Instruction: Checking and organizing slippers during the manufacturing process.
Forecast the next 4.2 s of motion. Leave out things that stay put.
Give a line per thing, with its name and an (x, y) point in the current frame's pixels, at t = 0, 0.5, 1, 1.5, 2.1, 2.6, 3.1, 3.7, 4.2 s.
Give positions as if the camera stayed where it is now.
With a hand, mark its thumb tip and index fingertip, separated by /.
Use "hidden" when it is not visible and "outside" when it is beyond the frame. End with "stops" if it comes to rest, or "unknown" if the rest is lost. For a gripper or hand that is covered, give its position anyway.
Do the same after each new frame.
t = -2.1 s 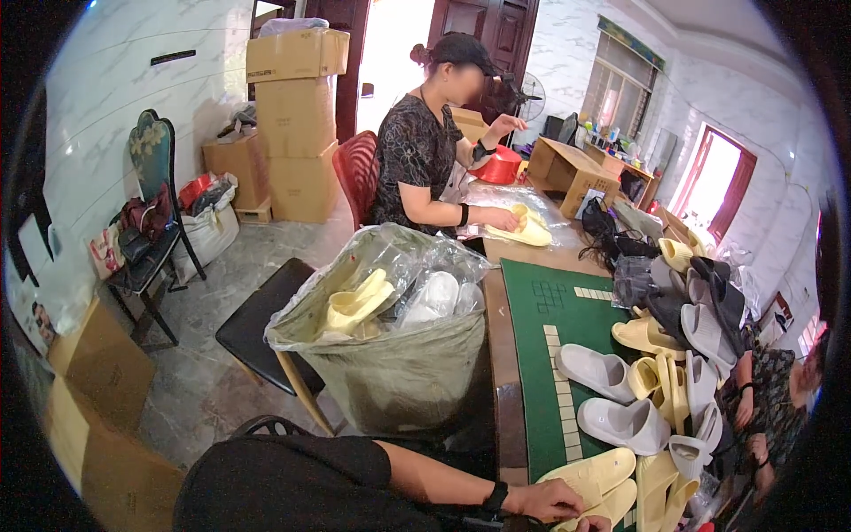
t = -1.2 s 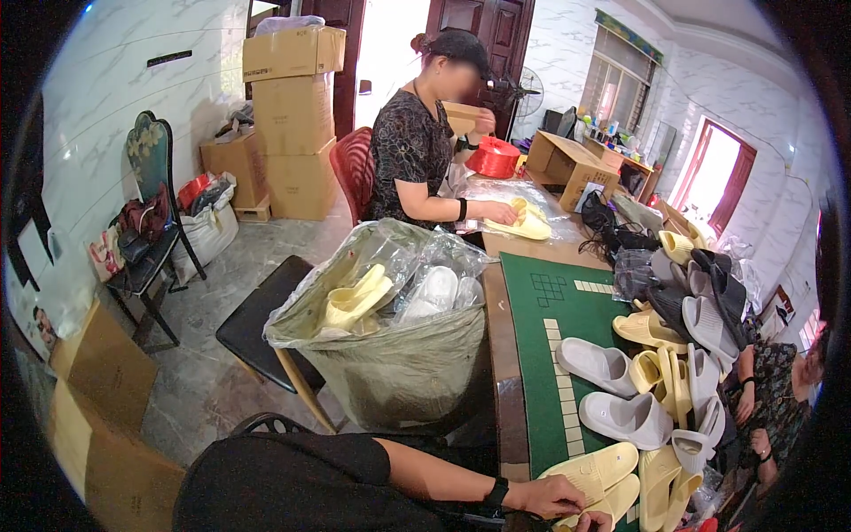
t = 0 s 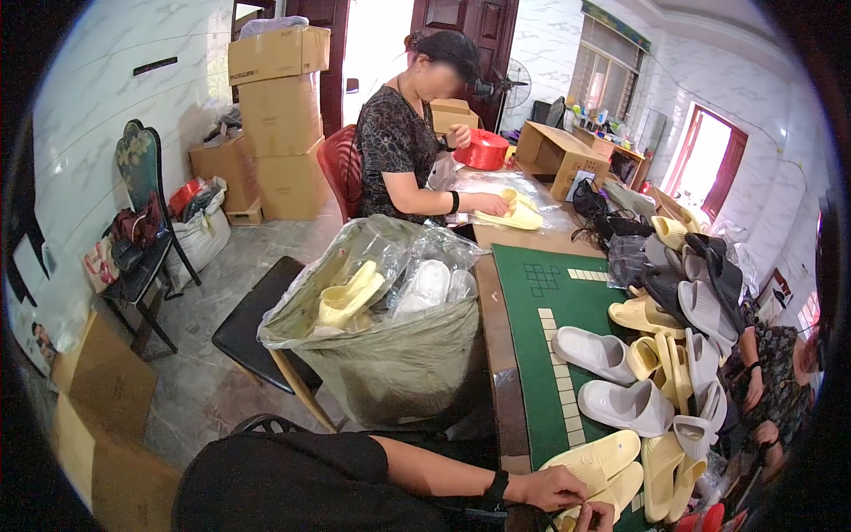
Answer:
pair of pale yellow slippers: (604, 468) (605, 470) (594, 490) (586, 485) (573, 469) (560, 310) stops
left hand: (579, 504)/(581, 501) (579, 502)/(579, 500) (597, 475)/(593, 481) (632, 460)/(643, 451) (574, 486)/(588, 469) (549, 391)/(568, 381) (538, 448)/(549, 444) (585, 453)/(600, 449) (581, 482)/(595, 477)
right hand: (589, 505)/(592, 507) (591, 505)/(592, 506) (596, 506)/(607, 496) outside unknown

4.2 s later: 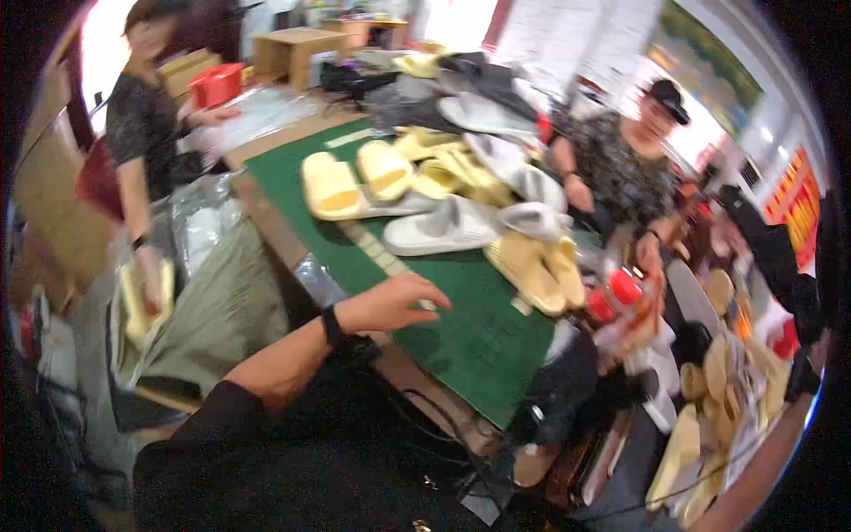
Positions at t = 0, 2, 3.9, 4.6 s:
pair of black slippers: (765, 253) hidden (221, 135) (221, 135)
pair of light grey slippers: hidden (786, 367) (424, 111) (378, 158)
left hand: (434, 318)/(445, 306) (359, 255)/(365, 256) (370, 314)/(374, 306) (358, 307)/(362, 300)

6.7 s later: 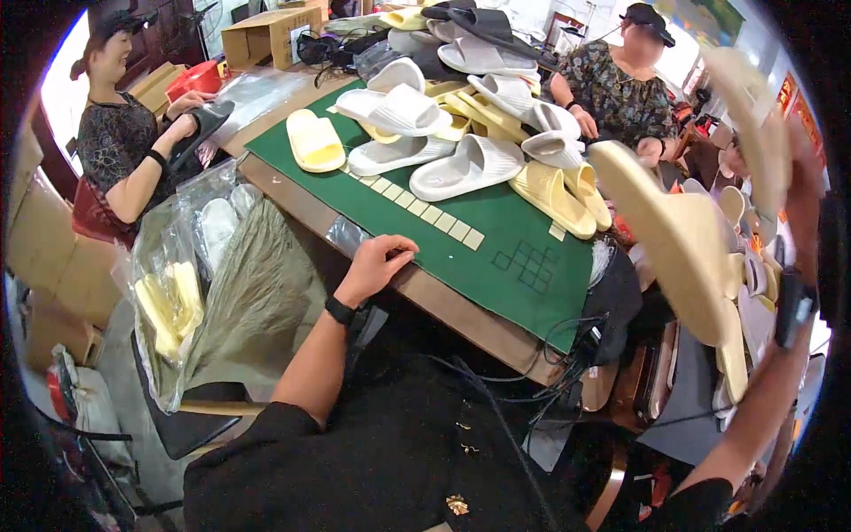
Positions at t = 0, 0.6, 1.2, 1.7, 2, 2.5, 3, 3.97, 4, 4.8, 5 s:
pale yellow slipper with size sticker: (665, 239) (435, 261) (437, 284) (465, 258) (475, 252) (458, 231) (459, 228) (459, 252) stops
pale yellow slipper: (747, 126) (492, 270) (512, 257) (526, 275) (525, 269) (511, 261) stops
thin white plastic tie: hidden hidden hidden hidden hidden (636, 165) (597, 166) (530, 170) (531, 170) (522, 194) (522, 195)
left hand: (402, 256)/(403, 250) (391, 245)/(392, 218) (440, 313)/(427, 280) (467, 262)/(472, 240) (485, 277)/(498, 245) (480, 279)/(511, 258) (480, 280)/(511, 258) (489, 197)/(496, 172) (491, 198)/(496, 176) (501, 206)/(499, 205) (512, 202)/(506, 209)
right hand: (748, 134)/(732, 115) (475, 260)/(479, 258) (509, 269)/(518, 263) (544, 239)/(540, 248) (681, 211)/(669, 212) (641, 180)/(637, 186) (618, 167)/(617, 176) (553, 174)/(555, 180) (549, 175)/(551, 182) (536, 183)/(537, 188) (539, 179)/(540, 184)

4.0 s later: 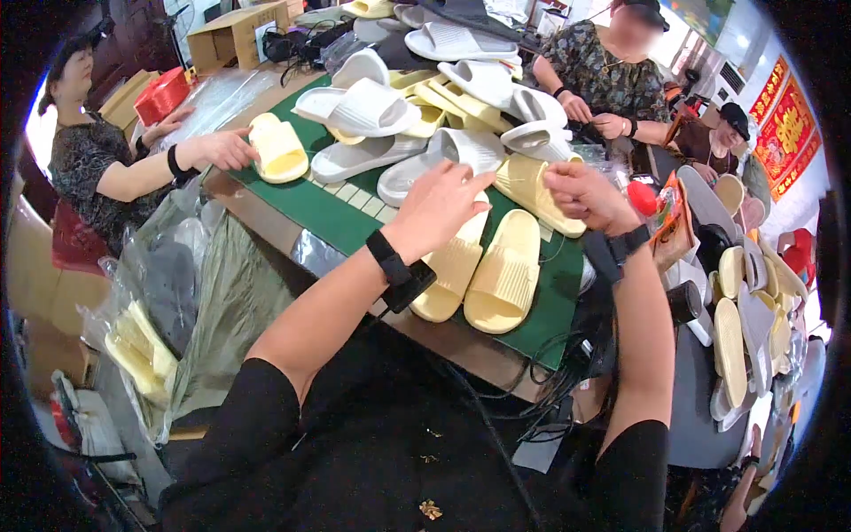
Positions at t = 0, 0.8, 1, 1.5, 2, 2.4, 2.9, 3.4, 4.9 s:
thin white plastic tie: (529, 170) (519, 197) (519, 198) (509, 177) (519, 207) (506, 209) (516, 198) (502, 216) (504, 250)
left hand: (482, 205)/(489, 179) (495, 211)/(493, 208) (508, 207)/(500, 213) (471, 157)/(471, 166) (497, 222)/(496, 221) (485, 221)/(485, 223) (484, 212)/(481, 214) (466, 225)/(465, 220) (389, 285)/(411, 269)
right hand: (549, 176)/(552, 184) (535, 184)/(536, 190) (538, 180)/(539, 185) (542, 190)/(545, 197) (535, 193)/(538, 198) (530, 206)/(528, 210) (556, 187)/(547, 191) (537, 209)/(533, 210) (513, 246)/(514, 245)

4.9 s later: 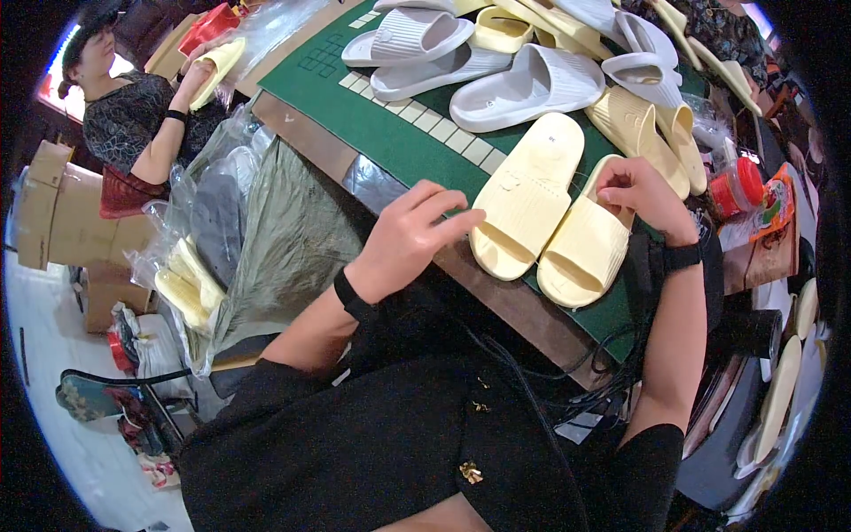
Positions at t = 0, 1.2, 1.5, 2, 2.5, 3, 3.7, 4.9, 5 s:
pale yellow slipper: (589, 237) (591, 236) (589, 239) (592, 234) (591, 231) (585, 234) (589, 234) (620, 203) (620, 203)
thin white plastic tie: (593, 199) (582, 195) (580, 195) (574, 196) (573, 198) (570, 198) (572, 195) (600, 185) (607, 186)
left hand: (452, 227)/(479, 212) (555, 300)/(569, 296) (563, 312)/(583, 306) (560, 310)/(573, 302) (574, 304)/(579, 297) (576, 315)/(579, 308) (561, 322)/(580, 315) (596, 179)/(597, 171) (601, 182)/(597, 176)
right hand: (604, 198)/(606, 197) (594, 200)/(598, 199) (591, 203)/(595, 202) (582, 203)/(587, 204) (582, 204)/(584, 204) (582, 206)/(580, 204) (578, 203)/(585, 203) (604, 194)/(598, 195) (616, 186)/(610, 190)

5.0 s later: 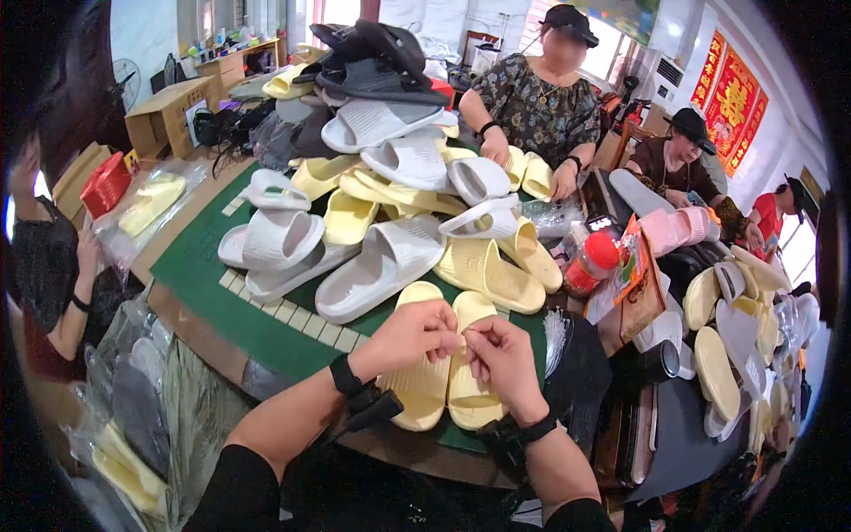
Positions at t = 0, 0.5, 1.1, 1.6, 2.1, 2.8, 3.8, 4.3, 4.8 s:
thin white plastic tie: (461, 338) (453, 359) (456, 359) (459, 361) (455, 360) (454, 360) hidden hidden (476, 350)
left hand: (455, 337)/(451, 333) (441, 367)/(444, 367) (448, 364)/(450, 365) (453, 369)/(457, 362) (450, 366)/(454, 357) (448, 364)/(455, 354) (474, 359)/(471, 351) (474, 357)/(469, 352) (473, 363)/(467, 357)
right hand: (469, 335)/(465, 340) (460, 359)/(460, 356) (460, 363)/(462, 355) (461, 363)/(464, 356) (456, 364)/(462, 359) (455, 363)/(461, 359) (489, 346)/(495, 345) (491, 344)/(495, 343) (487, 344)/(489, 347)

